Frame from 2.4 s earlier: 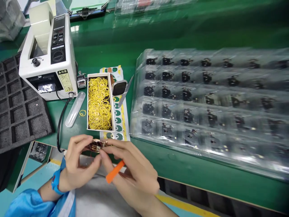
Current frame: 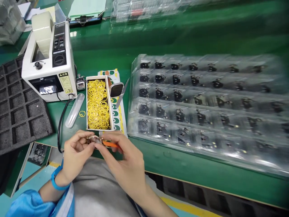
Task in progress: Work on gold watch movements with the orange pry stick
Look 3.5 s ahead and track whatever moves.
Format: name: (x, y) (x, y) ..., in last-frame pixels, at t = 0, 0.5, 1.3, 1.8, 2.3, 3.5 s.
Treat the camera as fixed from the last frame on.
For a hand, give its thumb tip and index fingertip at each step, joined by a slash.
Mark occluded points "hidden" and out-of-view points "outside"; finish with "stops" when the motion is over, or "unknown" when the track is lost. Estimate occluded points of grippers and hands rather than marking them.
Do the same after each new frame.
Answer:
orange pry stick: (111, 145) (118, 148) (165, 147) (152, 148) (140, 141) (132, 139)
gold watch case: (94, 140) (94, 155) (118, 153) (116, 155) (121, 147) (110, 144)
left hand: (98, 142)/(94, 135) (88, 157)/(93, 164) (55, 108)/(59, 109) (48, 80)/(48, 87) (107, 145)/(100, 159) (103, 140)/(97, 150)
right hand: (99, 142)/(101, 143) (103, 154)/(98, 155) (130, 155)/(123, 161) (128, 156)/(119, 158) (129, 143)/(121, 149) (117, 142)/(114, 149)

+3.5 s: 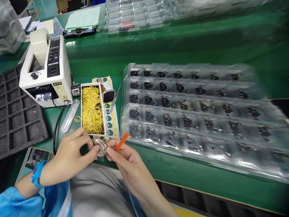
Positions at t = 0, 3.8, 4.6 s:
orange pry stick: (121, 143) (138, 171) (140, 169)
gold watch case: (100, 148) (98, 61) (98, 61)
gold watch case: hidden (88, 136) (94, 144)
left hand: (96, 144)/(90, 155) (89, 137)/(91, 126) (92, 147)/(98, 132)
right hand: (107, 146)/(106, 153) (124, 165)/(117, 165) (122, 163)/(108, 163)

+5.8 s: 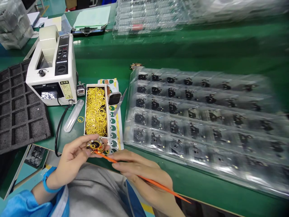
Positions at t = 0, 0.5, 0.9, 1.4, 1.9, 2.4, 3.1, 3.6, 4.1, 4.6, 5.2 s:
orange pry stick: (140, 176) (139, 178) (138, 180) (139, 178) (137, 176) (135, 181) (141, 170) (166, 185) (141, 165) (112, 180) (153, 181)
gold watch case: (96, 146) (96, 148) (96, 148) (97, 149) (97, 148) (95, 149) (91, 144) (96, 144) (99, 145) (96, 144) (93, 152)
left hand: (93, 149)/(99, 136) (93, 150)/(99, 138) (92, 149)/(98, 140) (96, 148)/(101, 137) (97, 147)/(100, 136) (96, 147)/(99, 137) (96, 149)/(94, 133) (95, 148)/(96, 132) (98, 150)/(99, 132) (94, 148)/(97, 133) (107, 153)/(99, 150)
right hand: (123, 168)/(109, 168) (122, 171)/(108, 168) (123, 172)/(109, 174) (122, 172)/(109, 173) (121, 171)/(110, 171) (119, 177)/(104, 177) (142, 173)/(146, 144) (133, 172)/(115, 164) (116, 148)/(122, 156) (103, 162)/(95, 165) (166, 185)/(126, 173)

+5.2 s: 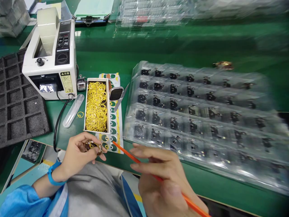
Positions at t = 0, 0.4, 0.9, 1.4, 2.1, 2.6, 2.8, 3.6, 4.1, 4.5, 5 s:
orange pry stick: (156, 176) (117, 164) (139, 165) (149, 118) (130, 154) (140, 149) (134, 147) (125, 146) (118, 146) (109, 145) (125, 161)
gold watch case: (93, 147) (97, 145) (85, 135) (77, 133) (99, 133) (98, 138) (100, 139) (101, 141) (101, 139) (96, 140) (97, 147)
small gray watch module: hidden hidden hidden hidden hidden (111, 141) (102, 142) (101, 143) hidden hidden hidden
left hand: (108, 148)/(99, 145) (98, 149)/(105, 136) (89, 141)/(92, 126) (79, 136)/(79, 124) (110, 149)/(109, 147) (98, 143)/(103, 130) (99, 145)/(101, 126) (100, 148)/(105, 131) (106, 140)/(101, 133) (101, 142)/(101, 142) (105, 145)/(96, 140)
right hand: (169, 181)/(128, 169) (105, 145)/(102, 145) (102, 153)/(107, 165) (149, 115)/(136, 113) (121, 142)/(106, 142) (114, 139)/(111, 147) (107, 139)/(107, 146) (105, 138)/(105, 147) (106, 137)/(109, 141) (106, 138)/(104, 144) (104, 144)/(98, 142)

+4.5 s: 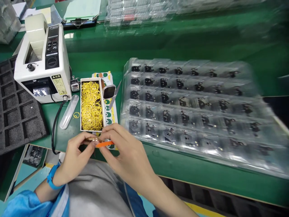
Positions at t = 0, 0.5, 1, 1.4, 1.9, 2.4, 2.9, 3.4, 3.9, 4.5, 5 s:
orange pry stick: (105, 144) (121, 158) (121, 160) (122, 161) (122, 162) (121, 161) (120, 162) (124, 163) (119, 162) (140, 168) (133, 157)
gold watch case: (92, 140) (94, 147) (95, 149) (95, 150) (95, 150) (96, 149) (96, 150) (91, 153) (92, 153) (107, 143) (107, 147)
left hand: (97, 142)/(97, 142) (101, 144)/(93, 140) (95, 148)/(98, 142) (96, 149)/(100, 143) (96, 151)/(102, 143) (96, 151)/(102, 143) (97, 151)/(100, 143) (104, 152)/(94, 152) (106, 153)/(96, 155) (61, 119)/(62, 112) (44, 83)/(45, 88)
right hand: (102, 137)/(100, 143) (100, 143)/(94, 142) (103, 148)/(93, 146) (103, 150)/(97, 149) (104, 152)/(98, 150) (103, 151)/(98, 148) (102, 149)/(98, 148) (101, 149)/(98, 154) (100, 148)/(109, 166) (109, 150)/(106, 159) unknown

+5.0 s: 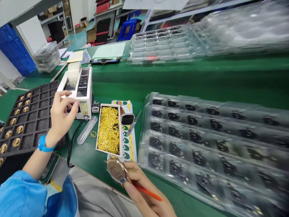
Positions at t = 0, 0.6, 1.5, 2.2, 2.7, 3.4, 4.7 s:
orange pry stick: (150, 187) (144, 175) (137, 175) hidden hidden (173, 188) (141, 186)
gold watch case: (122, 169) (121, 174) (119, 174) (130, 119) (136, 86) stops
gold watch case: (20, 129) (20, 129) (20, 129) (20, 129) (20, 130) (87, 141) (107, 151)
left hand: (77, 103)/(76, 106) (117, 173)/(111, 184) (111, 168)/(96, 173) (97, 164)/(103, 161) (25, 128)/(21, 132) (91, 141)/(94, 133) (105, 154)/(108, 143)

